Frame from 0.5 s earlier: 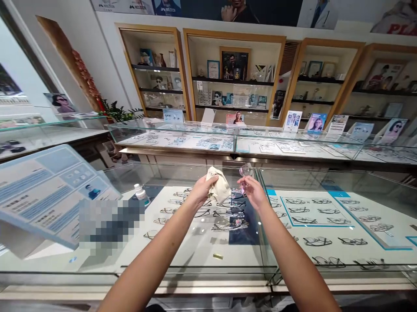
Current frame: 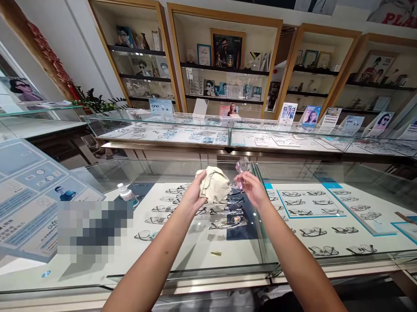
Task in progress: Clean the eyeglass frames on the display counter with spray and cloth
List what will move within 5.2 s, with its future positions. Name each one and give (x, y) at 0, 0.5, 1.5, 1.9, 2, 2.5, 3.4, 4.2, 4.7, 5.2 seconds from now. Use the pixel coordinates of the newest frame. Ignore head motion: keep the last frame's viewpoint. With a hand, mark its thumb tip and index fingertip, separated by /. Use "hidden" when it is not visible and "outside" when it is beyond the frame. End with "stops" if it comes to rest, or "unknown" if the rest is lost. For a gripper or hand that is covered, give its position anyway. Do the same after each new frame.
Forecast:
clear pinkish eyeglasses: (242, 171) (237, 173) (230, 179) (229, 178) (228, 178) (227, 180) (224, 186) (223, 187) (223, 184) (228, 176)
left hand: (208, 172)/(213, 172) (208, 173)/(215, 172) (218, 176)/(219, 177) (223, 180)/(224, 180) (222, 179)/(222, 180) (226, 182)/(225, 182) (225, 184)/(223, 182) (224, 182)/(221, 182) (224, 183)/(221, 178) (216, 173)/(219, 175)
right hand: (242, 175)/(241, 179) (238, 178)/(237, 182) (228, 185)/(227, 190) (227, 187)/(226, 193) (227, 188)/(226, 193) (226, 189)/(225, 194) (223, 192)/(223, 197) (222, 191)/(222, 198) (222, 191)/(221, 198) (231, 183)/(228, 188)

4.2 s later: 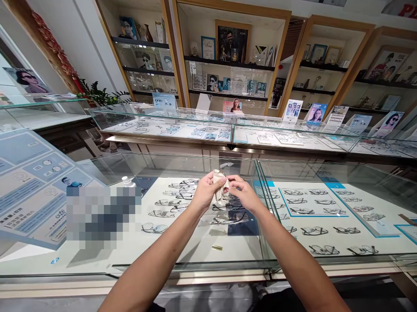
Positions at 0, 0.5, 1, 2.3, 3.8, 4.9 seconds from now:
cream cleaning cloth: (220, 186) (220, 182) (220, 185) (231, 195) (228, 189) (173, 197)
clear pinkish eyeglasses: (226, 184) (226, 181) (231, 172) (235, 172) (233, 173) (247, 167)
left hand: (227, 178)/(224, 178) (227, 180)/(224, 175) (219, 169)/(222, 171) (236, 186)/(237, 185) (235, 186)/(236, 182) (178, 182)/(181, 182)
right hand: (225, 187)/(225, 194) (224, 188)/(224, 194) (234, 179)/(231, 184) (238, 176)/(235, 179) (234, 178)/(231, 178) (247, 172)/(244, 172)

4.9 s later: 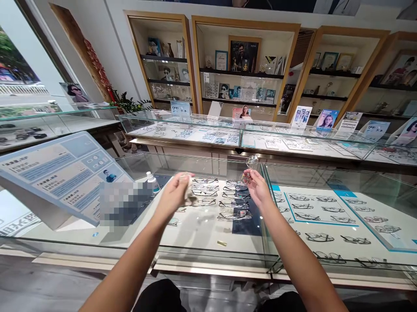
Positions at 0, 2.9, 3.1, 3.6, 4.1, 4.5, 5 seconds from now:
cream cleaning cloth: (188, 189) (111, 213) stops
clear pinkish eyeglasses: (251, 167) (245, 168) (236, 172) (237, 163) (226, 127) (227, 130) (226, 130)
right hand: (251, 172)/(249, 172) (248, 173)/(245, 176) (244, 176)/(241, 182) (244, 164)/(245, 172) (235, 146)/(247, 119) (238, 141)/(247, 125) (239, 139)/(248, 126)

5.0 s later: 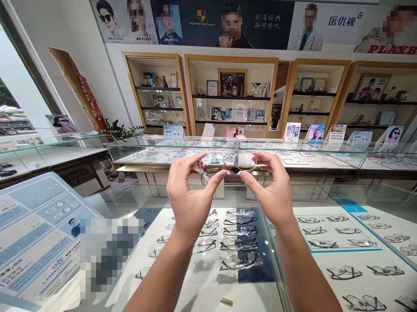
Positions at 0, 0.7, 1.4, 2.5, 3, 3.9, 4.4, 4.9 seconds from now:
clear pinkish eyeglasses: (229, 162) (230, 161) (228, 161) (229, 162) (233, 168) (230, 198) stops
left hand: (224, 171)/(206, 153) (225, 169)/(208, 152) (224, 170)/(205, 155) (225, 168)/(207, 154) (228, 176)/(214, 161) (225, 203)/(216, 191) stops
right hand: (244, 172)/(253, 154) (243, 171)/(253, 158) (242, 172)/(248, 157) (244, 170)/(251, 154) (246, 179)/(254, 164) (250, 201)/(245, 195) (249, 200)/(245, 198) (249, 200)/(243, 198)

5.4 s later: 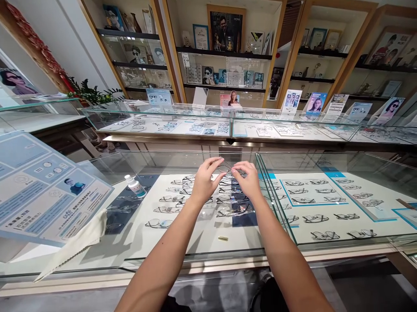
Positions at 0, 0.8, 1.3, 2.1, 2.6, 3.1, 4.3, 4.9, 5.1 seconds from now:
clear pinkish eyeglasses: (225, 169) (225, 166) (226, 163) (230, 164) (240, 170) (237, 174) hidden hidden hidden
dark thin-framed eyeglasses: hidden hidden hidden (204, 206) (204, 206) (200, 214) (213, 182) (226, 168) (226, 167)
left hand: (226, 173)/(225, 160) (227, 174)/(223, 157) (231, 173)/(231, 174) (221, 168)/(219, 172) (192, 210)/(193, 214) (190, 214)/(192, 217) (204, 181)/(202, 184) (228, 169)/(226, 171) (226, 170)/(226, 172)
right hand: (233, 170)/(231, 171) (233, 170)/(231, 172) (232, 169)/(229, 170) (243, 165)/(239, 165) (244, 164)/(242, 179) (235, 168)/(244, 183) (232, 172)/(232, 181) (230, 170)/(229, 173) (230, 170)/(228, 173)

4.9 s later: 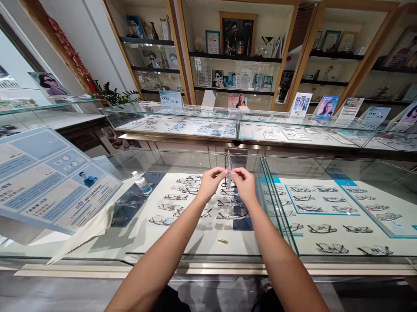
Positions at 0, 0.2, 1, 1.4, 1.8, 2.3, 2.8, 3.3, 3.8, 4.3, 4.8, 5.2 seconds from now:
small white spray bottle: (142, 183) (142, 183) (142, 183) (142, 183) (142, 183) (142, 183) (142, 183) (142, 183) (136, 183) (168, 176) (205, 169) (206, 171)
dark thin-framed eyeglasses: (228, 169) (229, 168) (231, 165) (231, 165) (230, 164) (220, 172) (224, 169) (221, 167) (227, 164) (233, 161) (243, 160) (233, 162)
left hand: (230, 170)/(229, 172) (229, 171)/(228, 173) (227, 172)/(226, 175) (227, 172)/(227, 174) (226, 171)/(226, 173) (211, 162)/(212, 163) (225, 171)/(225, 171) (221, 168)/(223, 167) (149, 177)/(119, 175) unknown
right hand: (232, 171)/(231, 174) (232, 172)/(231, 174) (250, 166)/(250, 162) (238, 169)/(234, 166) (236, 171)/(230, 168) (239, 173)/(234, 174) (225, 179)/(224, 168) (227, 177)/(225, 172) (234, 174)/(228, 173) (239, 170)/(233, 170) (240, 168)/(233, 169) (233, 171)/(227, 174)

